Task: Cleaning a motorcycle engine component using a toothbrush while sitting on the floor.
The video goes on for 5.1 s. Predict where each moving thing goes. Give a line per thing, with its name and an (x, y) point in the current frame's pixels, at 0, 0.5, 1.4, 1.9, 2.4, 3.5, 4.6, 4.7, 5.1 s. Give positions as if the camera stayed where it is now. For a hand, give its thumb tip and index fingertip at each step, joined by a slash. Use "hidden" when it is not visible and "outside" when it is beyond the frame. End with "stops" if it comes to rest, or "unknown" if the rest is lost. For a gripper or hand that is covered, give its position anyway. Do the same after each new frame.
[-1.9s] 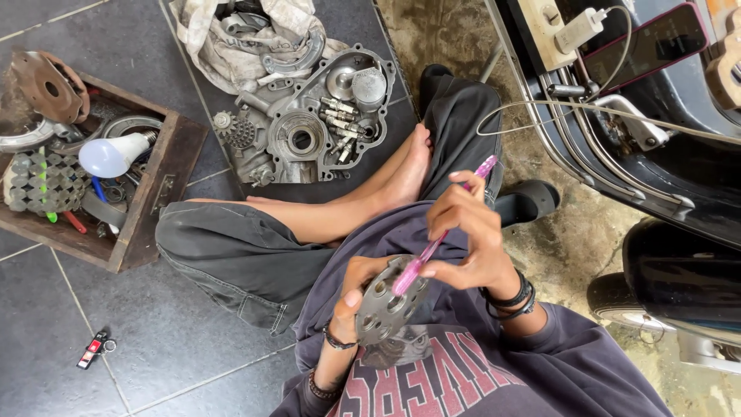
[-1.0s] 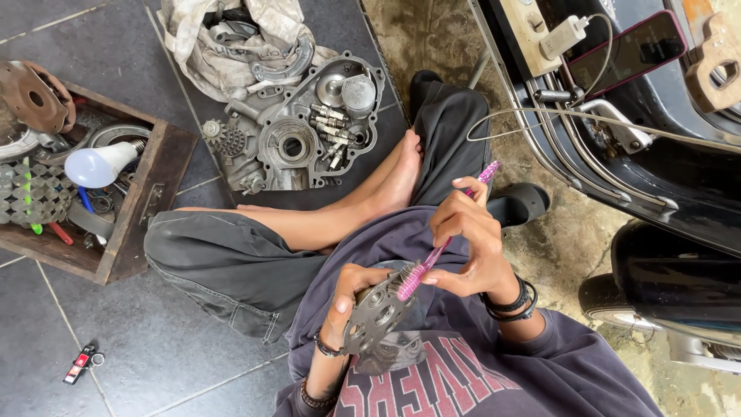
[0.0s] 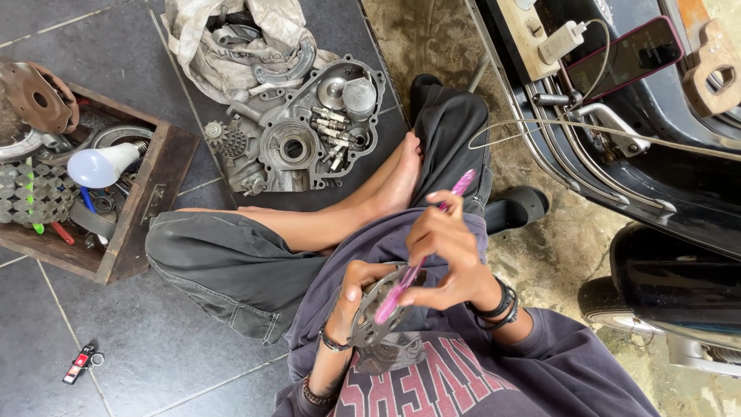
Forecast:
round metal clutch plate with holes: (383, 307) (385, 305) (384, 309) (379, 307) (377, 310) (361, 279) (331, 256) (325, 264) (316, 247)
pink toothbrush: (425, 248) (425, 248) (433, 242) (439, 238) (445, 230) (424, 244) (387, 298) (387, 294) (379, 271)
left hand: (353, 291)/(391, 299) (349, 283)/(397, 302) (352, 293)/(399, 300) (343, 291)/(392, 301) (334, 284)/(395, 303) (357, 332)/(372, 226) (320, 292)/(306, 254) (321, 300)/(297, 256) (322, 282)/(293, 228)
right hand: (394, 296)/(419, 266) (397, 298)/(416, 261) (401, 285)/(426, 258) (402, 290)/(424, 258) (414, 278)/(433, 244) (421, 242)/(416, 235) (386, 303)/(369, 284) (386, 291)/(368, 271) (383, 292)/(375, 258)

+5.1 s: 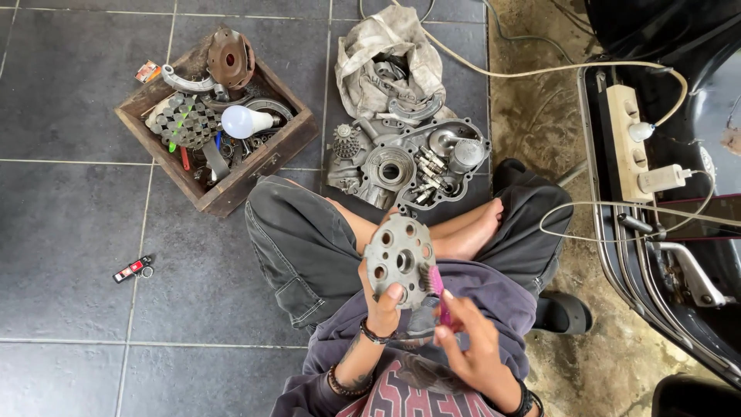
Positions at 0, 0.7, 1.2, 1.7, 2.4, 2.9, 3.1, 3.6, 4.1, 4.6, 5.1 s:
round metal clutch plate with holes: (401, 262) (410, 272) (411, 259) (417, 273) (427, 273) (446, 292) (446, 292) (438, 286) (431, 281) (415, 266) (433, 270)
pink toothbrush: (443, 306) (459, 287) (443, 326) (464, 286) (486, 295) (487, 311) (485, 312) (484, 293) (478, 289) (505, 259) (482, 273)
left hand: (396, 290)/(385, 240) (404, 298)/(397, 239) (414, 295)/(389, 251) (441, 315)/(412, 227) (453, 309)/(437, 234) (472, 341)/(455, 248) (469, 339)/(456, 251) (464, 333)/(449, 248) (460, 328)/(439, 243) (431, 293)/(423, 229) (425, 321)/(436, 249)
right hand: (438, 327)/(446, 292) (453, 310)/(453, 277) (443, 330)/(435, 302) (461, 306)/(460, 273) (493, 309)/(484, 288) (479, 306)/(460, 296) (476, 305)/(457, 303) (479, 304)/(472, 292) (475, 301)/(475, 289) (500, 273)/(501, 257) (484, 284)/(477, 271)

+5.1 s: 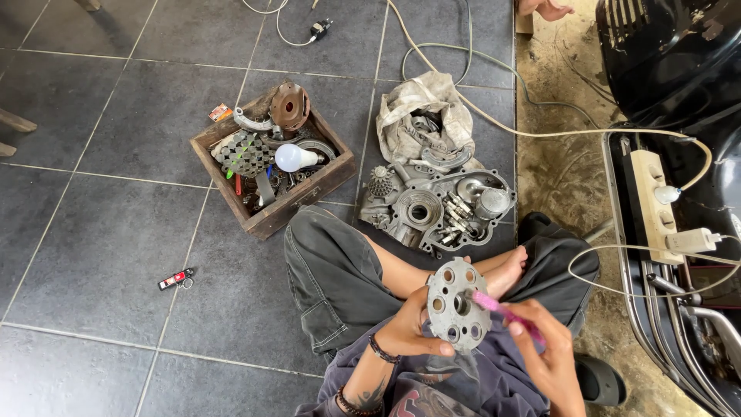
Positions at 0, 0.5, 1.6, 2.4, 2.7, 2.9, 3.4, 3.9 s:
round metal clutch plate with holes: (459, 303) (442, 302) (444, 305) (447, 301) (442, 300) stops
pink toothbrush: (507, 315) (496, 334) (502, 318) (488, 350) (485, 340) (499, 314) (488, 348) (500, 312)
left hand: (449, 352)/(462, 285) (447, 351)/(457, 273) (442, 353)/(449, 263) stops
right hand: (509, 326)/(502, 313) (500, 337)/(489, 325) (500, 340)/(490, 328) (489, 352)/(481, 345) (488, 350)/(481, 336) (495, 334)/(489, 321) (489, 352)/(481, 342) (499, 331)/(492, 317)

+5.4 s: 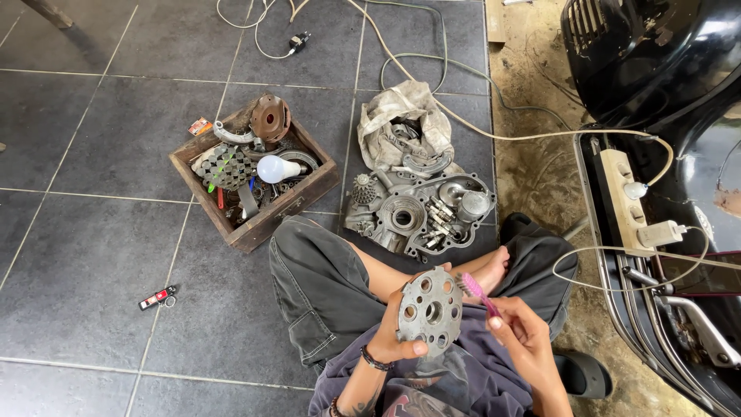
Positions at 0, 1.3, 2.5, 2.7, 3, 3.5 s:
round metal clutch plate with holes: (430, 312) (426, 310) (428, 314) (431, 315) (434, 317) (444, 318)
pink toothbrush: (490, 306) (475, 341) (481, 308) (485, 306) (487, 317) (490, 318)
left hand: (425, 348)/(443, 273) (421, 348)/(439, 270) (418, 347)/(441, 273) (419, 348)/(437, 275) (412, 331)/(419, 292) (438, 337)/(451, 298)
right hand: (489, 327)/(482, 312) (476, 352)/(467, 337) (479, 326)/(476, 311) (488, 318)/(480, 307) (494, 318)/(484, 315) (488, 319)/(485, 320)

